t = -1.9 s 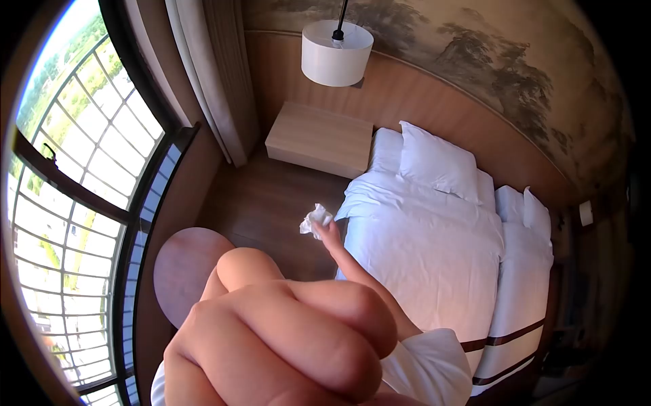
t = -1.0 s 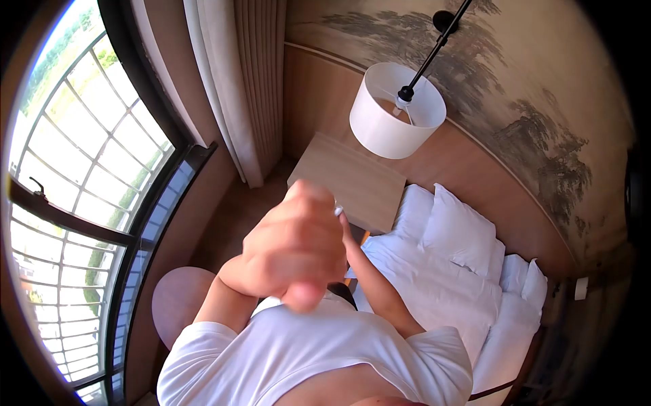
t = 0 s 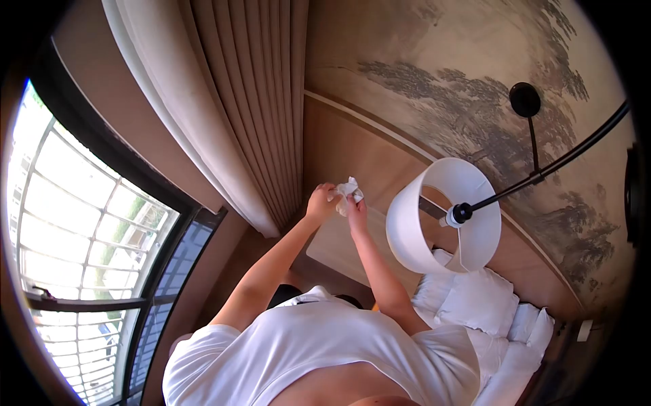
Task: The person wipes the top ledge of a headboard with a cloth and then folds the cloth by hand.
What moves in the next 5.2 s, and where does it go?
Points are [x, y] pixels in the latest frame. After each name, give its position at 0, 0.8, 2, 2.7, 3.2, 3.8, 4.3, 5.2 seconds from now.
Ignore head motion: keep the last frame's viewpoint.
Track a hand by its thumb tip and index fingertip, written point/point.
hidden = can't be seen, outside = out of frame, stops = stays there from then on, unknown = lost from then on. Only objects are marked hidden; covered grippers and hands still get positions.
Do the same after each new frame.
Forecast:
white cleaning cloth: [347, 193] [366, 120] [361, 116] [358, 117] [340, 109] [320, 101] [308, 96] [309, 97]
left hand: [339, 197]/[333, 188] [353, 115]/[350, 113] [341, 97]/[340, 95] [298, 90]/[296, 89] [299, 93]/[302, 87] [290, 88]/[286, 82] [284, 92]/[282, 86] [281, 99]/[283, 86]
right hand: [348, 194]/[349, 187] [383, 122]/[381, 127] [349, 122]/[357, 111] [345, 122]/[353, 109] [329, 117]/[336, 102] [311, 110]/[314, 93] [301, 105]/[303, 89] [304, 105]/[300, 90]

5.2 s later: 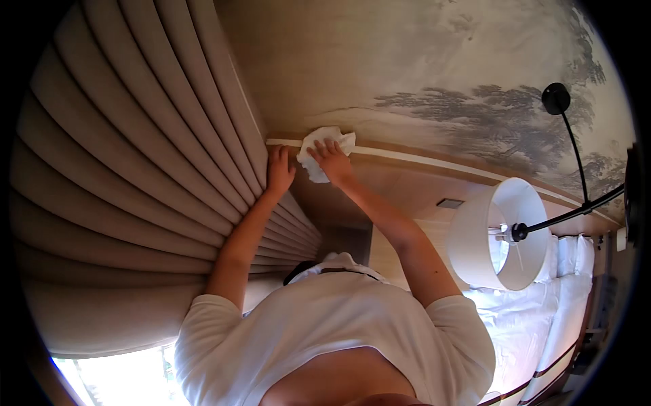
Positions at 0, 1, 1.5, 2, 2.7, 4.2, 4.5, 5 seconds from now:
white cleaning cloth: [324, 151] [329, 149] [296, 145] [294, 142] [315, 146] [394, 154] [394, 152] [401, 154]
left hand: [291, 164]/[288, 148] [291, 159]/[286, 144] [278, 150]/[273, 136] [285, 151]/[283, 137] [308, 153]/[305, 138] [390, 170]/[386, 152] [386, 170]/[386, 152] [393, 172]/[398, 155]
right hand: [322, 162]/[310, 147] [326, 165]/[319, 145] [292, 157]/[282, 140] [289, 155]/[284, 141] [316, 160]/[308, 144] [397, 174]/[392, 158] [387, 176]/[390, 152] [395, 172]/[401, 149]

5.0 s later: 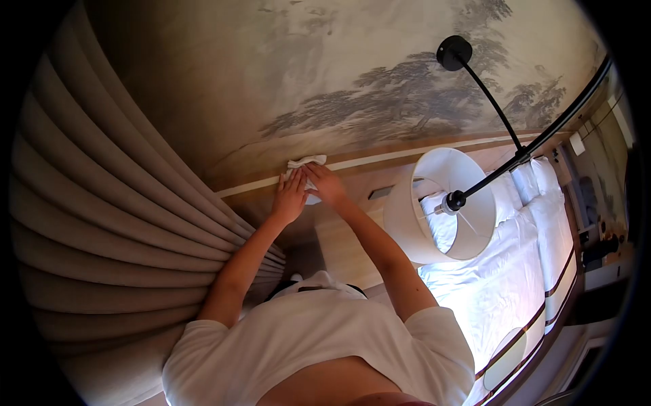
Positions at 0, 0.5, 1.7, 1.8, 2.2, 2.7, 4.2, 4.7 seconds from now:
white cleaning cloth: [307, 171] [333, 167] [342, 166] [343, 166] [336, 166] [320, 171] [336, 174] [335, 171]
left hand: [306, 191]/[304, 173] [327, 188]/[330, 169] [339, 185]/[339, 161] [339, 184]/[338, 160] [328, 185]/[328, 165] [310, 188]/[310, 176] [321, 179]/[326, 172] [313, 174]/[317, 165]
right hand: [308, 190]/[305, 166] [335, 185]/[333, 164] [341, 183]/[341, 164] [341, 183]/[341, 164] [332, 184]/[332, 165] [318, 189]/[317, 172] [333, 184]/[333, 165] [330, 185]/[331, 162]

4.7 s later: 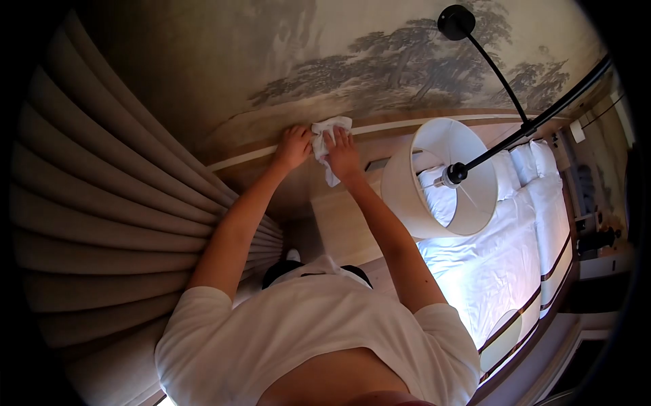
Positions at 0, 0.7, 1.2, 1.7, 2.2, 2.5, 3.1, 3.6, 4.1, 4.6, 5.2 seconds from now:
white cleaning cloth: [331, 141] [329, 143] [329, 141] [328, 142] [352, 139] [364, 136] [370, 136] [367, 135] [365, 135] [360, 137] [348, 136]
right hand: [325, 156]/[326, 131] [326, 148]/[326, 132] [325, 148]/[325, 133] [332, 150]/[329, 136] [356, 135]/[359, 123] [368, 132]/[372, 121] [373, 133]/[375, 121] [369, 133]/[375, 123] [358, 133]/[371, 123] [351, 132]/[370, 122] [338, 137]/[357, 125]

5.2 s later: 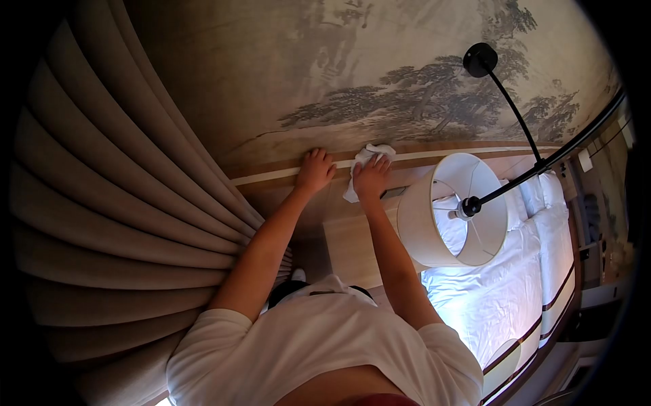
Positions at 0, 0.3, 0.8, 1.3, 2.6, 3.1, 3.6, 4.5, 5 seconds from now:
white cleaning cloth: [369, 163] [370, 166] [376, 164] [361, 168] [364, 171] [382, 169] [348, 176] [357, 174] [367, 169]
right hand: [359, 164]/[379, 154] [362, 164]/[381, 153] [371, 158]/[386, 150] [361, 169]/[368, 157] [363, 175]/[369, 164] [381, 171]/[388, 162] [355, 177]/[358, 166] [360, 180]/[362, 168] [364, 178]/[369, 167]

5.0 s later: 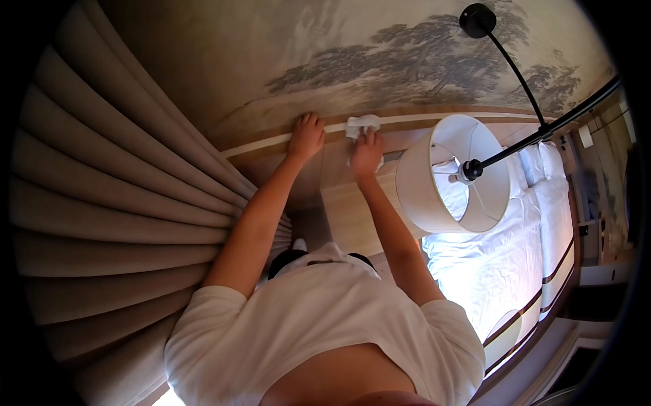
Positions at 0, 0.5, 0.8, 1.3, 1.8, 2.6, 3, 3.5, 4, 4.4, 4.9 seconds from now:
white cleaning cloth: [362, 132] [359, 137] [369, 133] [350, 139] [365, 135] [362, 157] [371, 204] [392, 251] [438, 257] [478, 238] [493, 206]
left hand: [322, 130]/[320, 126] [321, 131]/[320, 127] [321, 131]/[320, 127] [322, 132]/[320, 127] [322, 131]/[321, 126] [346, 173]/[353, 166] [360, 200]/[366, 192] [385, 239]/[384, 231] [428, 257]/[431, 253] [471, 236]/[472, 234] [492, 202]/[491, 201]
right hand: [359, 141]/[364, 130] [364, 142]/[365, 131] [371, 139]/[374, 127] [352, 150]/[352, 132] [365, 148]/[368, 130] [368, 167]/[371, 148] [378, 205]/[376, 188] [403, 250]/[403, 240] [446, 252]/[444, 249] [487, 233]/[483, 233] [501, 197]/[497, 198]

